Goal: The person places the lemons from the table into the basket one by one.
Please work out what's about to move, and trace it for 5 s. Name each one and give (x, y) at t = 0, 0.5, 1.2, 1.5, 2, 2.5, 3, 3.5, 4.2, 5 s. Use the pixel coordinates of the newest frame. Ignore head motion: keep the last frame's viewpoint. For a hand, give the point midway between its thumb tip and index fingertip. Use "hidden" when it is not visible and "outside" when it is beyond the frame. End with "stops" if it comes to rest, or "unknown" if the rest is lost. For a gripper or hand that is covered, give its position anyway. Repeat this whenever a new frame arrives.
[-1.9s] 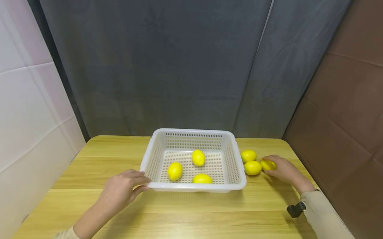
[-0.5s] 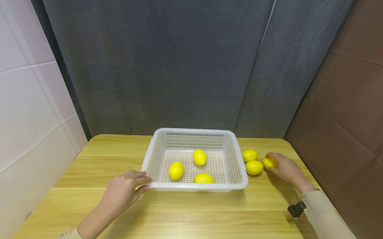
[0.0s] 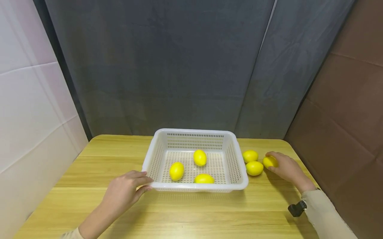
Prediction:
yellow lemon: (271, 162) (270, 162) (271, 163) (271, 163) (271, 158) (270, 152) (268, 150) (267, 150) (260, 147) (250, 146)
right hand: (258, 160) (258, 160) (258, 161) (259, 161) (258, 156) (257, 151) (255, 149) (254, 149) (248, 146) (237, 146)

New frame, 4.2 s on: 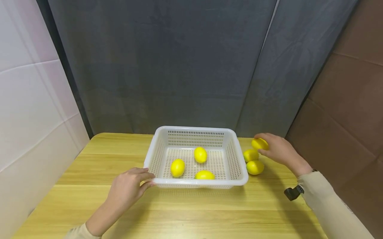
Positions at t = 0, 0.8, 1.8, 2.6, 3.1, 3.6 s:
yellow lemon: (260, 144) (250, 144) (237, 144) (229, 145) (222, 145) hidden
right hand: (248, 144) (237, 143) (224, 144) (216, 146) (209, 145) unknown

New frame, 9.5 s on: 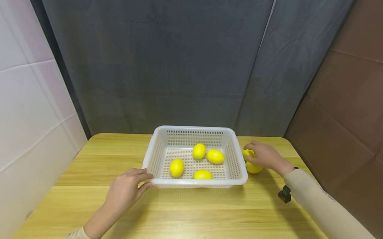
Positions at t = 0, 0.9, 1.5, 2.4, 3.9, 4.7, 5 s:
yellow lemon: (254, 167) (252, 165) (253, 166) (252, 167) (254, 166) (254, 161) (254, 159)
right hand: (236, 154) (240, 163) (240, 166) (240, 166) (242, 165) (241, 161) (242, 159)

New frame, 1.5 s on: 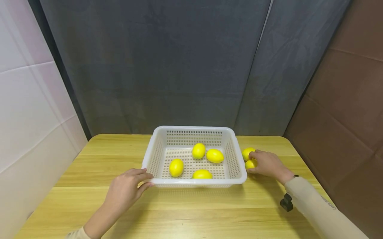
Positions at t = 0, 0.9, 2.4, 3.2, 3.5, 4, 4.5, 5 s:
yellow lemon: (252, 165) (252, 167) (253, 165) (253, 160) (253, 158) (254, 155) (254, 151) (253, 148)
right hand: (240, 165) (240, 166) (242, 165) (241, 161) (241, 159) (241, 155) (241, 152) (241, 149)

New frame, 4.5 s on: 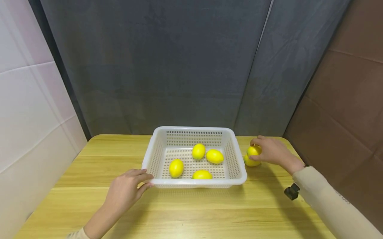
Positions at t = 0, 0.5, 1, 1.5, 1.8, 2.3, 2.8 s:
yellow lemon: (254, 151) (253, 148) (253, 146) (252, 144) (250, 142) (241, 140) (233, 139)
right hand: (241, 152) (241, 149) (240, 147) (239, 145) (237, 143) (228, 142) (220, 140)

